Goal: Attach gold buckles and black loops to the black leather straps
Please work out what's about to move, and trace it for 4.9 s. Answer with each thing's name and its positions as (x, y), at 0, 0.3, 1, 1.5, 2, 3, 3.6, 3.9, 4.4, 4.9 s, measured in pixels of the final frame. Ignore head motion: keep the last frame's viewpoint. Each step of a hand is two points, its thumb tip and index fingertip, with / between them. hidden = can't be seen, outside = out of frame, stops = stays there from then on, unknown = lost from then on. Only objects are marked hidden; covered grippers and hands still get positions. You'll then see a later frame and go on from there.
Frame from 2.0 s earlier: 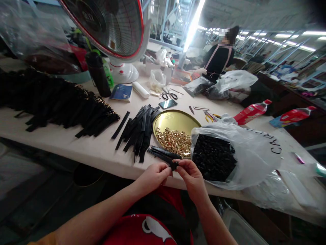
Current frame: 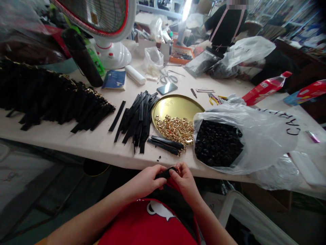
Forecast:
black leather strap: (165, 174) (166, 180) (166, 182) (165, 175) (170, 153) (154, 147) stops
black leather strap: hidden hidden hidden hidden hidden (167, 162) (152, 181) (152, 176) (151, 172) (153, 173)
gold buckle: (174, 169) (176, 174) (178, 180) (175, 173) hidden hidden hidden hidden hidden hidden
left hand: (166, 181)/(171, 174) (164, 185)/(166, 179) (165, 184)/(167, 184) (166, 180)/(167, 179) (167, 154)/(164, 151) (152, 157)/(150, 155) (170, 160)/(167, 162) (167, 158)/(170, 158) (166, 156)/(168, 155) (167, 158)/(163, 160)
right hand: (171, 171)/(174, 169) (169, 178)/(172, 173) (170, 178)/(174, 176) (169, 175)/(170, 173) (176, 158)/(178, 154) (189, 159)/(191, 149) (208, 141)/(207, 139) (207, 137)/(208, 137) (210, 139)/(214, 140) (218, 133)/(216, 138)

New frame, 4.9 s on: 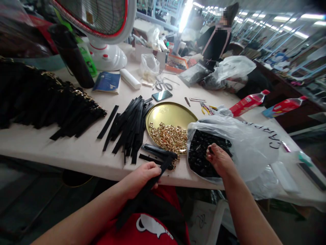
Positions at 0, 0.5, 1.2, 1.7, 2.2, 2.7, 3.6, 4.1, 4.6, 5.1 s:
black leather strap: (147, 189) (159, 173) (158, 180) (164, 178) (165, 182) (153, 158) (157, 164) (154, 177) (156, 167) (161, 169)
gold buckle: hidden hidden hidden hidden hidden hidden hidden (157, 183) (158, 178) (170, 169)
left hand: (162, 171)/(157, 173) (168, 167)/(165, 162) (168, 174)/(168, 171) (163, 180)/(161, 188) (163, 187)/(168, 179) (155, 159)/(156, 163) (161, 170)/(160, 171) (156, 187)/(155, 188) (161, 174)/(156, 179) (159, 174)/(158, 180)
right hand: (212, 144)/(209, 149) (200, 142)/(201, 141) (181, 158)/(180, 159) (177, 171)/(176, 171) (170, 179)/(171, 181) (178, 141)/(178, 142) (158, 174)/(163, 171) (158, 187)/(160, 191) (159, 180)/(159, 171) (169, 174)/(169, 170)

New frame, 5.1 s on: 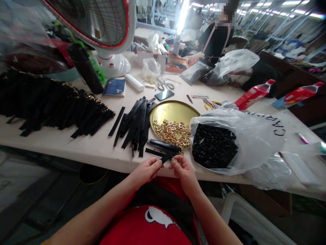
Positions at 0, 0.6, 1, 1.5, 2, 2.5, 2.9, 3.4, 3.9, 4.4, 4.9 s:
black leather strap: (165, 159) (165, 171) (165, 172) (171, 166) (170, 169) (168, 169) (165, 162) (169, 173) (167, 174) (164, 174) (160, 174)
gold buckle: (173, 159) (174, 166) (173, 166) (166, 168) (167, 175) hidden hidden hidden hidden hidden hidden
small black loop: hidden hidden hidden hidden hidden hidden (179, 169) (171, 173) (170, 174) (169, 176) hidden
left hand: (163, 162)/(163, 168) (162, 175)/(166, 175) (161, 175)/(164, 177) (165, 171)/(166, 173) (168, 172)/(164, 179) (167, 172)/(161, 175) (165, 165)/(166, 166) (168, 174)/(169, 176) (166, 174)/(167, 171) (164, 174)/(163, 166) (162, 179)/(164, 176)
right hand: (172, 162)/(173, 159) (171, 168)/(165, 166) (172, 169)/(170, 158) (165, 171)/(162, 163) (171, 170)/(170, 174) (167, 170)/(167, 174) (184, 153)/(175, 154) (177, 159)/(164, 155) (170, 170)/(169, 172) (168, 172)/(165, 170) (169, 171)/(170, 173)

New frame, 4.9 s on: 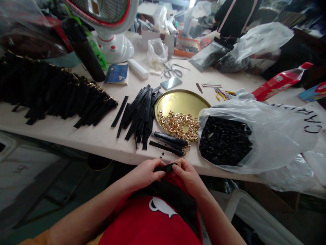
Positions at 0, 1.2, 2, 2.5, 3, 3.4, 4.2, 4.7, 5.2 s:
black leather strap: (164, 169) (166, 181) hidden hidden hidden hidden hidden hidden hidden
bundle of buckled black straps: (170, 140) (170, 140) (176, 147) (155, 128) (69, 91) (65, 84) hidden hidden hidden
black leather strap: hidden hidden hidden hidden hidden hidden hidden (152, 155) (159, 185)
left hand: (166, 174)/(168, 170) (166, 184)/(170, 175) (171, 144)/(170, 144) (145, 128)/(147, 126) (80, 85)/(63, 77) (79, 85)/(67, 73) (142, 103)/(143, 104) (152, 152)/(151, 141) (151, 188)/(155, 179)
right hand: (173, 166)/(174, 167) (170, 182)/(167, 175) (182, 152)/(184, 143) unknown

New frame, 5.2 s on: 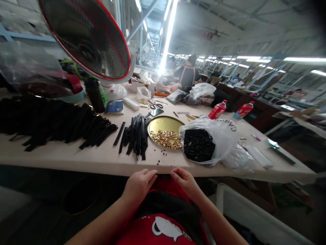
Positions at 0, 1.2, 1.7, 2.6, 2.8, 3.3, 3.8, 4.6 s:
black leather strap: (163, 175) (176, 153) (172, 155) (164, 153) (161, 149) (163, 149) (162, 149) (163, 153)
small black loop: hidden hidden (178, 150) (164, 157) hidden hidden hidden hidden
left hand: (158, 176)/(159, 173) (181, 148)/(183, 148) (172, 157)/(173, 161) (166, 153)/(165, 158) (161, 149)/(161, 158) (163, 148)/(163, 157) (162, 148)/(162, 157) (166, 155)/(164, 156)
right hand: (171, 173)/(172, 177) (196, 140)/(196, 142) (178, 149)/(175, 149) (166, 156)/(165, 158) (182, 142)/(181, 142) (174, 135)/(172, 135) (172, 135)/(172, 137) (165, 156)/(162, 156)

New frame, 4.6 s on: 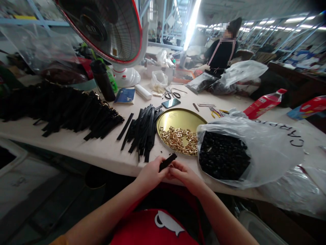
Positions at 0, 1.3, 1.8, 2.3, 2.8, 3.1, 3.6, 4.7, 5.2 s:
black leather strap: (167, 163) (171, 167) (173, 170) (174, 171) (176, 176) (176, 175) (181, 167) (178, 169) (179, 163)
gold buckle: hidden (171, 171) (171, 173) (170, 175) (171, 180) (170, 177) (175, 167) hidden hidden
left hand: (170, 167)/(168, 165) (171, 172)/(168, 176) (172, 173)/(168, 180) (169, 172)/(168, 181) (174, 181)/(171, 186) (175, 180)/(170, 186) (178, 171)/(174, 178) (178, 171)/(177, 175) (179, 164)/(180, 168)
right hand: (167, 170)/(165, 167) (173, 167)/(173, 172) (172, 170)/(173, 173) (173, 172)/(174, 175) (174, 178)/(175, 181) (174, 177)/(177, 181) (177, 169)/(177, 172) (212, 142)/(212, 141) (189, 162)/(189, 163)

